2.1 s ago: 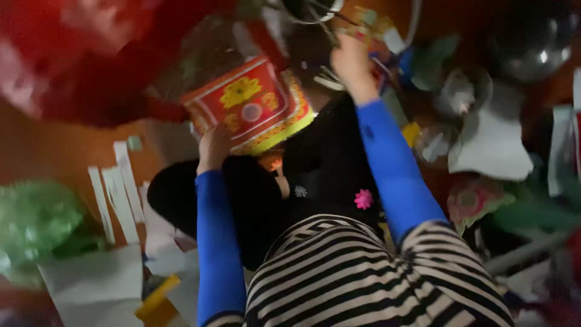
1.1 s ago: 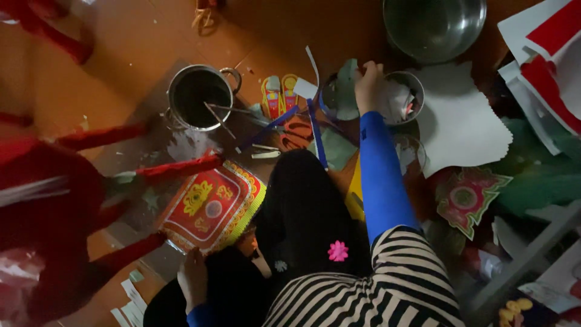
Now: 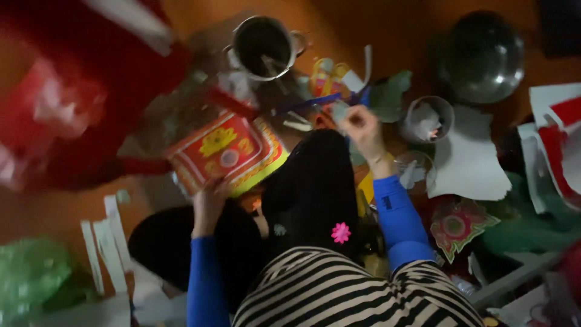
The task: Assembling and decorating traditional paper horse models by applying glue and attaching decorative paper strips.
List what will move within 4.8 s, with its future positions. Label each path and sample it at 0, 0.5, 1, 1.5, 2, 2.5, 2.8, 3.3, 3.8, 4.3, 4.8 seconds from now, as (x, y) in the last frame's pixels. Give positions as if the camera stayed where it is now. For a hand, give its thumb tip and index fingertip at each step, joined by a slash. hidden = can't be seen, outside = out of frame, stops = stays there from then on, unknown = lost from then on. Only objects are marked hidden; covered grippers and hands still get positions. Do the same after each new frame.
red and yellow fringed paper saddle cloth: (227, 156) (227, 156) (227, 156) (227, 156) (227, 156) (227, 156) (227, 156) (231, 159) (231, 153) (234, 165) (232, 185)
grey-green paper cutout: (343, 116) (218, 184) (220, 170) (217, 174) (212, 171) (212, 171) (212, 171) (211, 170) (215, 160) (220, 178) (219, 197)
left hand: (227, 186)/(222, 178) (232, 180)/(225, 175) (210, 171)/(199, 166) (227, 156)/(212, 139) (208, 152)/(201, 135) (155, 201)/(154, 193) (167, 191)/(165, 184) (163, 195)/(162, 187) (178, 177)/(176, 178) (178, 172)/(174, 174) (165, 207)/(160, 200)
right hand: (341, 122)/(346, 122) (244, 191)/(240, 181) (246, 180)/(246, 180) (242, 175)/(235, 161) (243, 203)/(244, 207) (234, 200)/(224, 198) (233, 201)/(226, 201) (237, 190)/(239, 189) (237, 181)/(234, 179) (242, 202)/(244, 200) (256, 159)/(247, 150)

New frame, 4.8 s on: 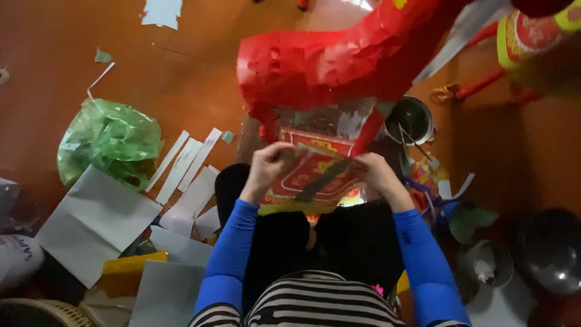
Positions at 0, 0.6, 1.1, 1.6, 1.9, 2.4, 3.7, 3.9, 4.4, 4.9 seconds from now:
red and yellow fringed paper saddle cloth: (316, 180) (319, 133) (322, 123) (327, 115) (326, 117) (323, 117) (312, 114) (306, 121) stops
grey-green paper cutout: (322, 180) (316, 133) (319, 122) (325, 115) (326, 120) (322, 119) (312, 114) (304, 116) stops
left hand: (292, 155)/(296, 148) (245, 110)/(249, 113) (252, 104)/(249, 110) (321, 71)/(315, 50) (329, 68)/(311, 44) (328, 68)/(310, 45) (250, 110)/(238, 94) (274, 128)/(254, 106) (252, 126)/(231, 100) (161, 181)/(158, 181)
right hand: (355, 176)/(353, 165) (391, 113)/(388, 120) (388, 100)/(392, 120) (392, 97)/(397, 110) (394, 94)/(399, 105) (385, 82)/(445, 52) (336, 111)/(323, 99) (311, 97)/(309, 57) (326, 102)/(308, 83) (335, 195)/(333, 188)

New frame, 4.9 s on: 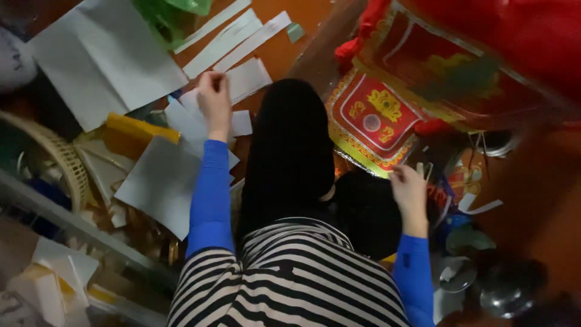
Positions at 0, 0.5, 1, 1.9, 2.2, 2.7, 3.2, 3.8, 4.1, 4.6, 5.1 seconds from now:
pink paper ornament with green edge and white back: hidden hidden outside outside outside (408, 186) (349, 146) (351, 146) (356, 130) (350, 119) (353, 107)
wooden glue stick: hidden hidden hidden (453, 142) (453, 142) (453, 142) (464, 132) (453, 128) (412, 155) (352, 139) (340, 143)
left hand: (227, 78)/(225, 77) (341, 134)/(342, 131) (335, 136)/(333, 131) (329, 142)/(323, 136) (333, 147)/(334, 140) (383, 192)/(374, 164) (330, 148)/(331, 138) (316, 148)/(335, 144) (343, 126)/(341, 124) (337, 126)/(338, 121) (339, 104)/(334, 107)
right hand: (391, 175)/(392, 167) (425, 199)/(423, 203) (408, 326)/outside outside outside (394, 182)/(378, 177) (460, 140)/(461, 141) (438, 152)/(438, 154) (423, 168)/(420, 166) (359, 166)/(365, 153) (342, 176)/(346, 162)

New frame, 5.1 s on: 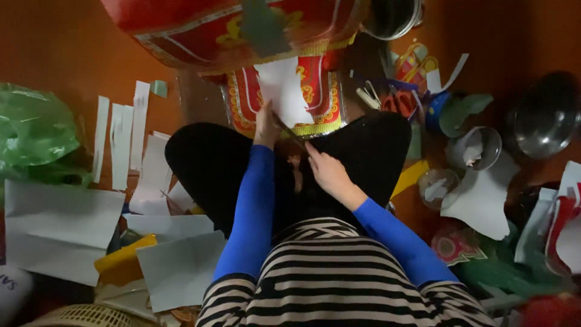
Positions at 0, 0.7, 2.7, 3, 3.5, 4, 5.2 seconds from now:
pink paper ornament with green edge and white back: (283, 91) (286, 98) (290, 99) (288, 99) (299, 97) (311, 94) (309, 83)
wooden glue stick: (290, 133) (287, 95) (301, 108) (309, 101) (319, 142) (409, 26) (435, 42)
left hand: (270, 96)/(272, 100) (273, 105)/(277, 106) (274, 102)/(274, 102) (274, 101)/(275, 100) (292, 104)/(292, 95) (305, 101)/(303, 92) (291, 98)/(286, 98)
right hand: (312, 159)/(307, 144) (299, 114)/(299, 110) (319, 142)/(316, 123) (322, 132)/(322, 114) (331, 163)/(329, 147) (412, 50)/(415, 40) (341, 88)/(341, 83)

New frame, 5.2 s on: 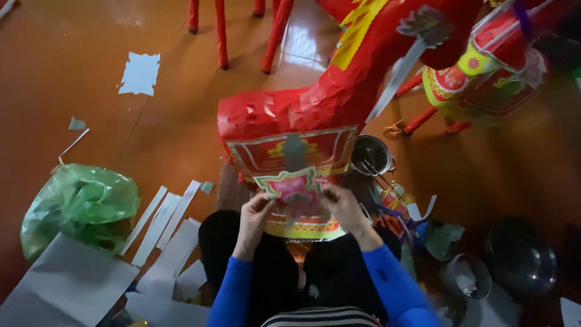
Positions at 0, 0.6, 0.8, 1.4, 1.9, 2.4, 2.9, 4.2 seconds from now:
pink paper ornament with green edge and white back: (293, 193) (273, 111) (275, 112) (276, 113) (280, 125) (274, 115) (277, 117) (266, 128)
left hand: (279, 202)/(276, 201) (252, 108)/(255, 101) (256, 110)/(259, 103) (281, 145)/(262, 102) (278, 147)/(262, 101) (275, 147)/(261, 98) (255, 145)/(258, 104) (306, 196)/(310, 187)
right hand: (316, 198)/(316, 195) (294, 109)/(290, 103) (292, 109)/(292, 102) (298, 102)/(299, 100) (253, 93)/(253, 94) (269, 123)/(274, 96) (299, 143)/(295, 107) (327, 215)/(329, 204)

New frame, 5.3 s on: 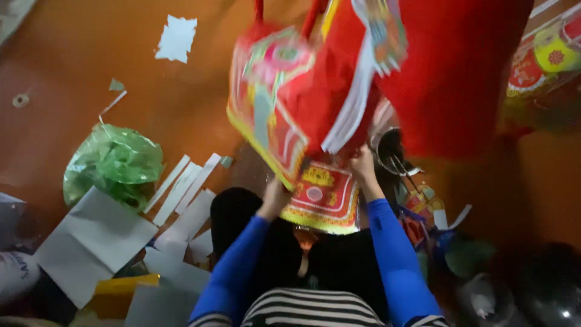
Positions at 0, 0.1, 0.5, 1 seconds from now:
large red paper horse: (322, 95) (323, 79) (346, 82) (369, 74)
red and yellow fringed paper saddle cloth: (263, 127) (267, 106) (296, 106) (311, 107)
grey-green paper cutout: (261, 116) (268, 93) hidden hidden
pink paper ornament with green edge and white back: (280, 56) (290, 33) (319, 41) (341, 45)
left hand: (299, 190)/(292, 179) (291, 174)/(285, 165) (290, 156)/(288, 150) (292, 147)/(297, 151)
right hand: (347, 159)/(347, 155) (343, 150)/(351, 141) (348, 158)/(351, 159) (357, 154)/(376, 149)

